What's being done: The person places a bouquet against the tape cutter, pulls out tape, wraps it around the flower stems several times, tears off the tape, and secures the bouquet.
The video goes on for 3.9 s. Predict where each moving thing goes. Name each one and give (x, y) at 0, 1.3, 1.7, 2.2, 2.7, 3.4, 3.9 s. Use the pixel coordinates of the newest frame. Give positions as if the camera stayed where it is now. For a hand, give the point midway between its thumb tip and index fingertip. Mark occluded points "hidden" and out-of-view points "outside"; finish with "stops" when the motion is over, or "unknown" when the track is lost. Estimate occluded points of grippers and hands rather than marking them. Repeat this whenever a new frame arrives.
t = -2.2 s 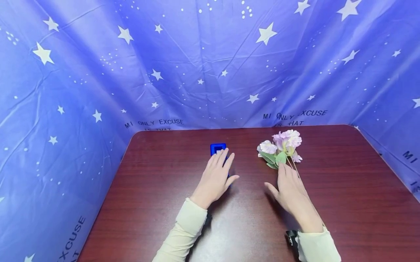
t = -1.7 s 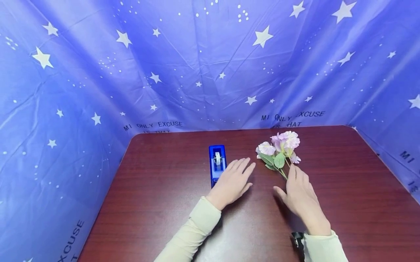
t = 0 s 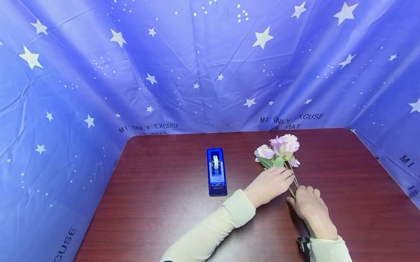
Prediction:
left hand: (296, 181) (299, 184) (301, 187) (303, 188) (301, 186) (299, 186) (300, 182)

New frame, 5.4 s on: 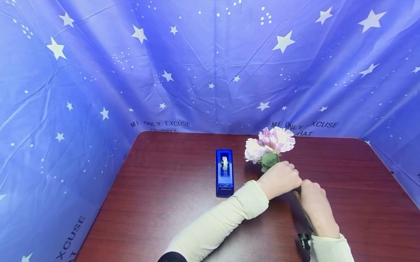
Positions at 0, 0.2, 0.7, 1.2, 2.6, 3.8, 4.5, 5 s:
pink and white flower bouquet: (272, 152) (269, 151) (263, 150) (256, 149) (238, 154) (212, 158) (196, 164) (191, 171)
left hand: (300, 183) (298, 182) (292, 180) (287, 176) (270, 172) (245, 172) (234, 173) (228, 178)
right hand: (304, 194) (302, 193) (296, 191) (289, 188) (270, 184) (249, 182) (245, 182) (242, 183)

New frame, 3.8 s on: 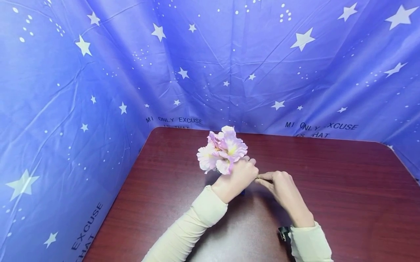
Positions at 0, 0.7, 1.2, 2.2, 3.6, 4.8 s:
pink and white flower bouquet: (224, 156) (209, 160) (203, 167) (198, 179) stops
left hand: (257, 170) (247, 171) (240, 175) (233, 190) stops
right hand: (261, 181) (257, 181) (254, 182) (252, 192) (254, 193) (248, 183)

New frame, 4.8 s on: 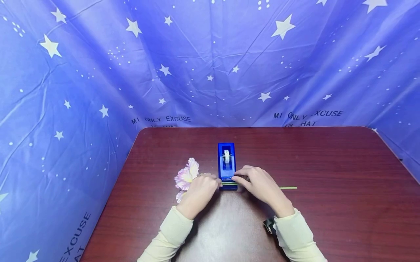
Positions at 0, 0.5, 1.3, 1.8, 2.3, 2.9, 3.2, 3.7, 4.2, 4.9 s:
right hand: (238, 178) (234, 179) (232, 178) (232, 176) (231, 174) (232, 177) (233, 178) (233, 182) (233, 186) (231, 188)

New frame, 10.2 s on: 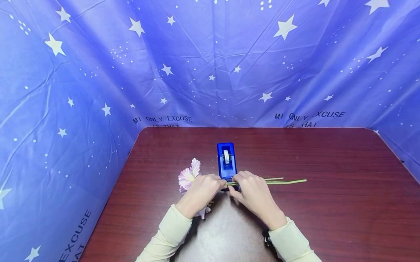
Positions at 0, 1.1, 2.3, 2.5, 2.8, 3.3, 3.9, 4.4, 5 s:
left hand: (227, 188) (229, 189) (229, 191) (229, 191) (229, 191) (230, 191) (236, 188) stops

